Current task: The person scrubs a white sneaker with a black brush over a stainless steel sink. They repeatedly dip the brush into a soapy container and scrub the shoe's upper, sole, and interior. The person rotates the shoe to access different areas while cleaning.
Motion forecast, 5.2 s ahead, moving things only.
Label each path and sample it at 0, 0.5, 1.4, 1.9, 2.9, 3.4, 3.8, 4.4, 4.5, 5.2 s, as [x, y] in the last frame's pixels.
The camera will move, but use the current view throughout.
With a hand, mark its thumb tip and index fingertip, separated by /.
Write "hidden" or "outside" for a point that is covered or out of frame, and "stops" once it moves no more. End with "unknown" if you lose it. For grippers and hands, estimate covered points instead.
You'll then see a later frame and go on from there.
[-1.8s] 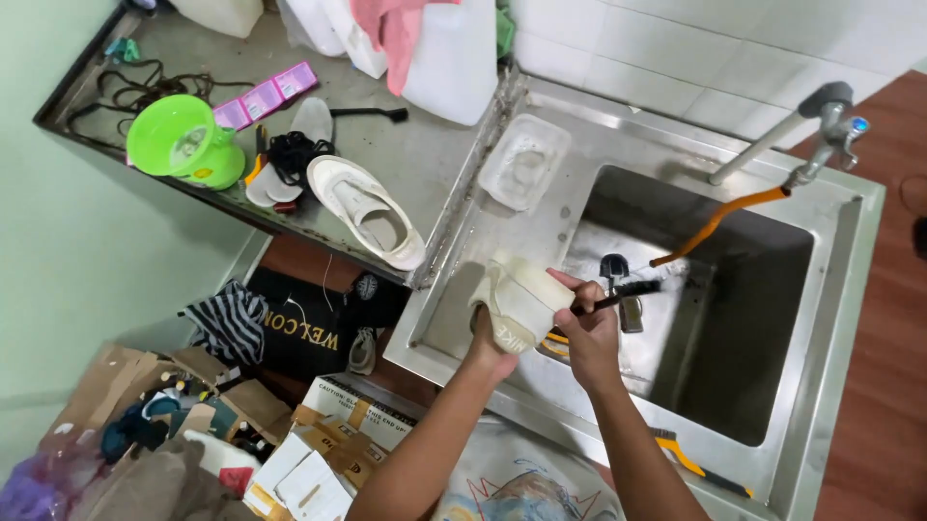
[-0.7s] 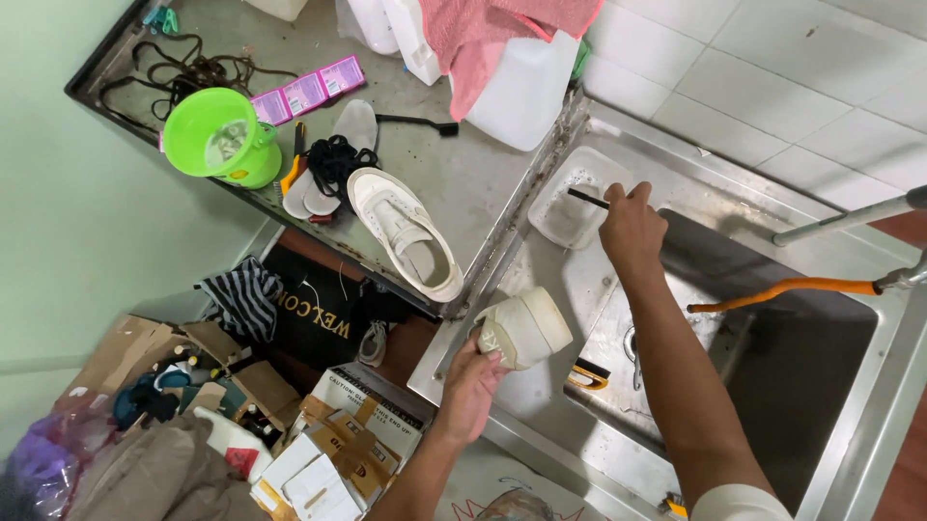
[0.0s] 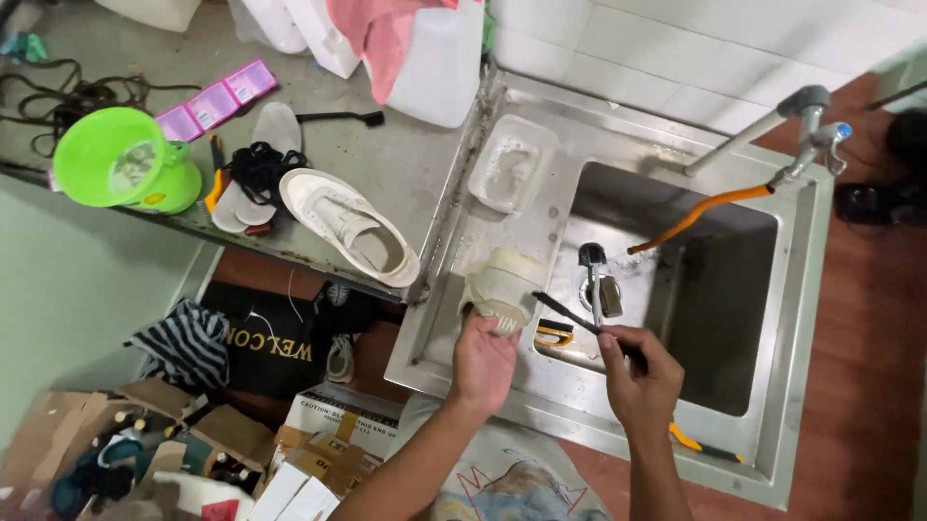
white Nike sneaker: [503, 291] [501, 306] [503, 302] [519, 313] [507, 358] [490, 346] [501, 353] stops
black scrubbing brush: [582, 321] [577, 349] [568, 356] [552, 349] [569, 374] [543, 386] [568, 369] [554, 391] [568, 367] [549, 383]
left hand: [498, 321]/[499, 295] [495, 343]/[497, 309] [491, 333]/[497, 309] [509, 345]/[522, 320] [500, 341]/[506, 371] [483, 343]/[481, 369] [494, 347]/[492, 372] stops
right hand: [607, 333]/[605, 328] [583, 352]/[597, 354] [574, 360]/[586, 360] [564, 362]/[578, 363] [554, 378]/[581, 368] [528, 388]/[555, 378] [544, 386]/[571, 376] [535, 395]/[563, 379] [545, 383]/[572, 369] [527, 391]/[554, 375]

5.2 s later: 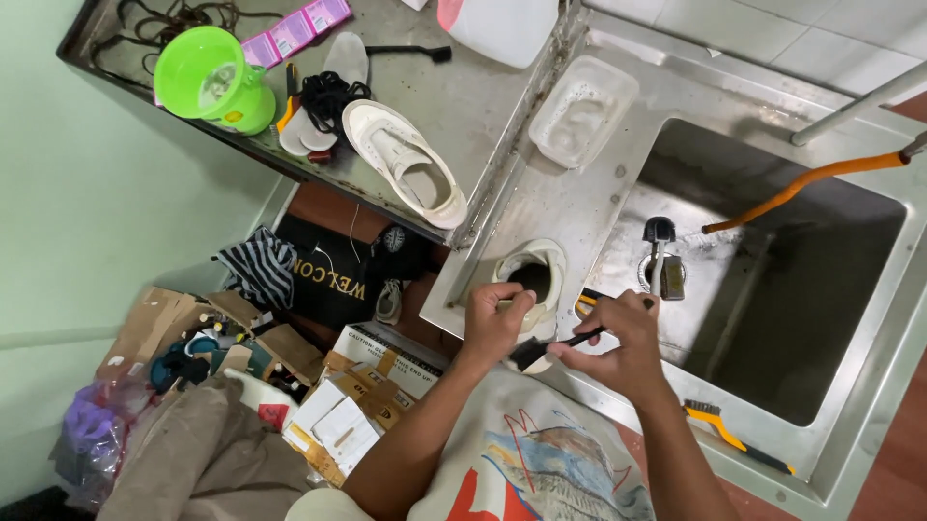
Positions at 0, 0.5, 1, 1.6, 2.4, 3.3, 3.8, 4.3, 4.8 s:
black scrubbing brush: [577, 337] [585, 335] [602, 313] [578, 317] [567, 312] [561, 325] [530, 335] [538, 323] [535, 328]
left hand: [529, 293]/[520, 318] [526, 294]/[517, 319] [523, 292]/[516, 316] [503, 290]/[490, 311] [471, 291]/[461, 312] [478, 312]/[467, 330] [482, 312]/[470, 334] [487, 319]/[465, 343] [488, 322]/[464, 344]
right hand: [552, 342]/[584, 331] [562, 342]/[592, 335] [570, 326]/[597, 320] [549, 327]/[577, 320] [540, 318]/[564, 317] [539, 328]/[560, 332] [518, 333]/[543, 333] [528, 325]/[554, 330] [525, 327]/[550, 328]

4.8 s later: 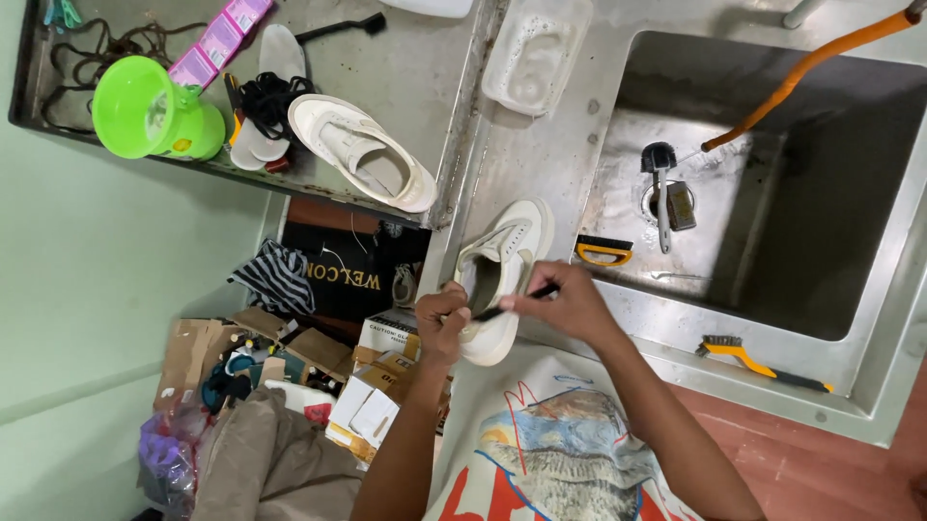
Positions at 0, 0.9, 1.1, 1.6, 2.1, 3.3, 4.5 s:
white Nike sneaker: [501, 279] [502, 273] [498, 273] [497, 270] [525, 260] [573, 287] [570, 291]
black scrubbing brush: [521, 300] [543, 284] [546, 276] [538, 287] [577, 278] [649, 255] [699, 274]
left hand: [472, 303]/[453, 329] [459, 295]/[451, 318] [456, 294]/[453, 314] [451, 281]/[449, 303] [516, 254]/[511, 279] [572, 238]/[572, 273] [572, 240]/[570, 272]
right hand: [510, 301]/[537, 296] [520, 288]/[544, 286] [525, 289]/[549, 285] [522, 291]/[548, 284] [545, 300]/[583, 285] [594, 298]/[644, 273] [634, 300]/[686, 287]

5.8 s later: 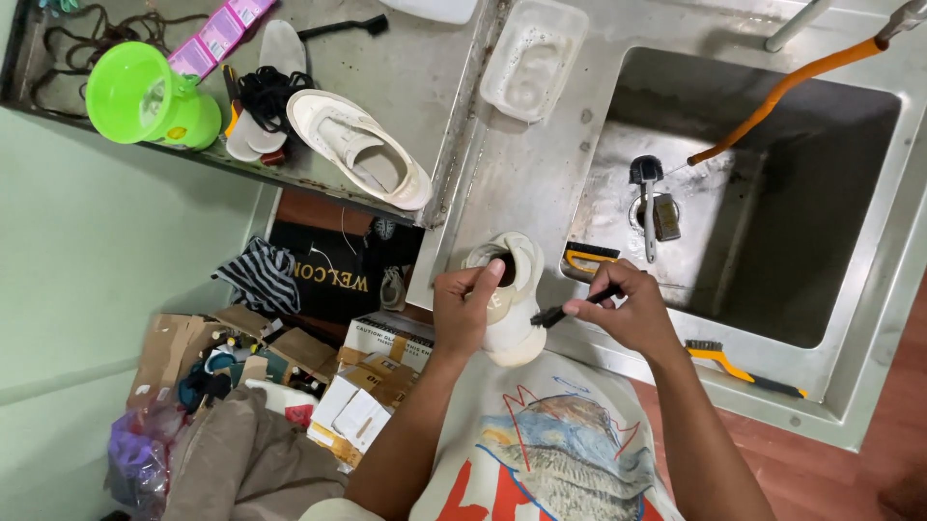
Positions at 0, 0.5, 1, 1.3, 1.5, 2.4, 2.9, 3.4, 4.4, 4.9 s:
white Nike sneaker: [508, 297] [500, 299] [489, 295] [490, 296] [491, 295] [493, 294] [493, 290] [510, 293] [489, 302] [476, 303]
black scrubbing brush: [585, 302] [565, 299] [547, 292] [527, 317] [554, 293] [532, 322] [531, 315] [563, 305] [544, 292] [532, 287]
left hand: [499, 260]/[487, 305] [475, 266]/[464, 313] [459, 275]/[451, 313] [462, 278]/[458, 308] [471, 281]/[463, 310] [468, 282]/[460, 308] [468, 277]/[463, 305] [500, 279]/[493, 311] [457, 292]/[453, 314] [438, 310]/[431, 333]
right hand: [559, 317]/[588, 304] [540, 315]/[567, 308] [524, 309]/[545, 303] [509, 324]/[539, 310] [522, 319]/[553, 304] [518, 328]/[546, 315] [518, 319]/[544, 308] [538, 314]/[574, 297] [518, 298]/[541, 294] [506, 298]/[528, 297]

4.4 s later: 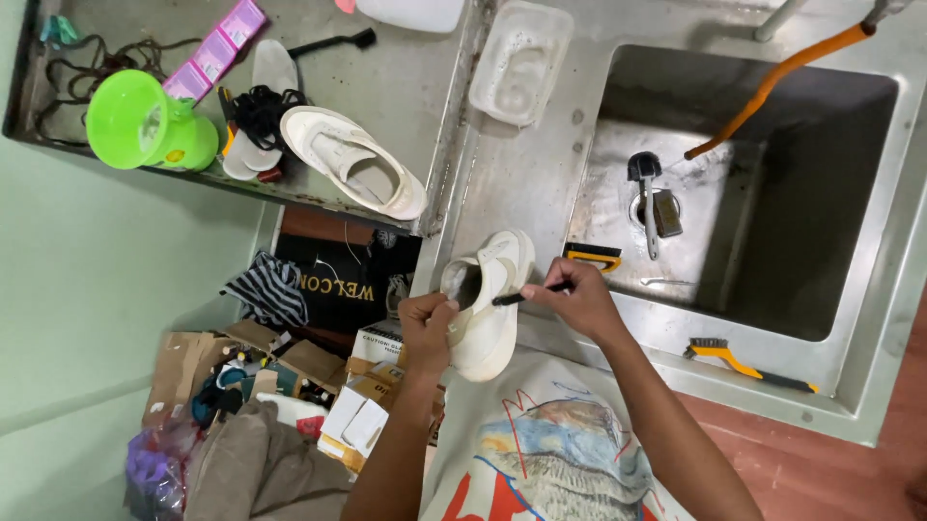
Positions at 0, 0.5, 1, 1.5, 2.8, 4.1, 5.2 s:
white Nike sneaker: [487, 304] [475, 306] [465, 301] [472, 278] [511, 203] [529, 235] [501, 235]
black scrubbing brush: [542, 291] [530, 286] [615, 299] [615, 298] [596, 237] [611, 257] [597, 253]
left hand: [454, 295]/[452, 318] [437, 314]/[431, 338] [424, 305]/[420, 323] [437, 255]/[440, 277] [487, 214]/[504, 211] [483, 253]/[527, 270] [471, 239]/[498, 224]
right hand: [516, 298]/[539, 294] [505, 298]/[527, 297] [595, 299]/[616, 302] [611, 303]/[610, 298] [572, 233]/[606, 227] [575, 263]/[606, 254] [564, 262]/[588, 267]

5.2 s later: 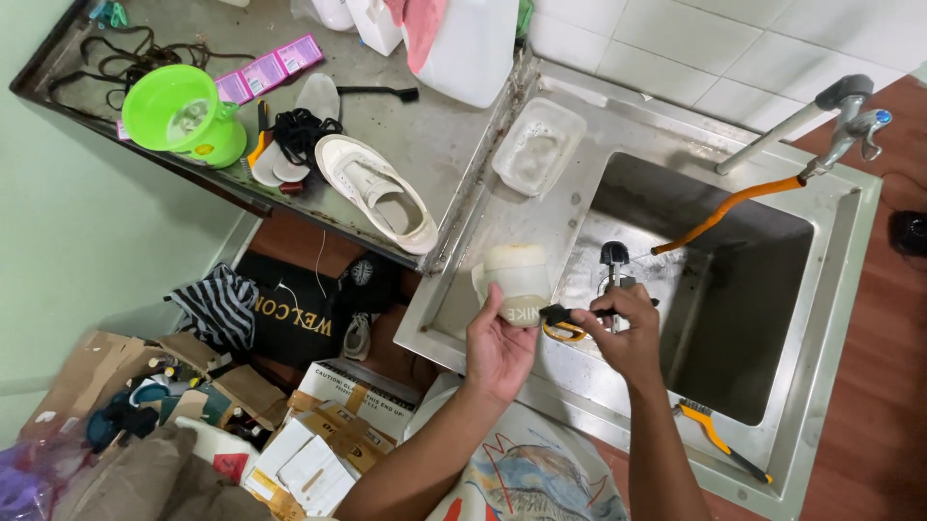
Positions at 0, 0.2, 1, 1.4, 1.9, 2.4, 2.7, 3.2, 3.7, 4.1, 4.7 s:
white Nike sneaker: [514, 282] [513, 284] [533, 291] [538, 289] [520, 296] [502, 290] [497, 291] [505, 287] [561, 294] [509, 310] [488, 277]
black scrubbing brush: [595, 311] [598, 303] [605, 303] [629, 275] [586, 309] [567, 303] [560, 293] [569, 282] [613, 312] [583, 154] [579, 224]
left hand: [489, 280]/[511, 272] [489, 281]/[510, 275] [513, 299]/[539, 299] [490, 298]/[541, 288] [496, 286]/[521, 276] [466, 282]/[491, 271] [459, 283]/[483, 273] [466, 279]/[486, 269] [583, 313]/[553, 303] [477, 280]/[486, 315] [456, 226]/[483, 278]
right hand: [566, 314]/[585, 322] [568, 310]/[585, 316] [571, 307]/[595, 308] [581, 294]/[610, 294] [565, 296]/[585, 300] [547, 300]/[562, 310] [542, 297]/[545, 307] [564, 287]/[565, 299] [625, 317]/[617, 309] [599, 163]/[582, 148] [573, 225]/[585, 228]

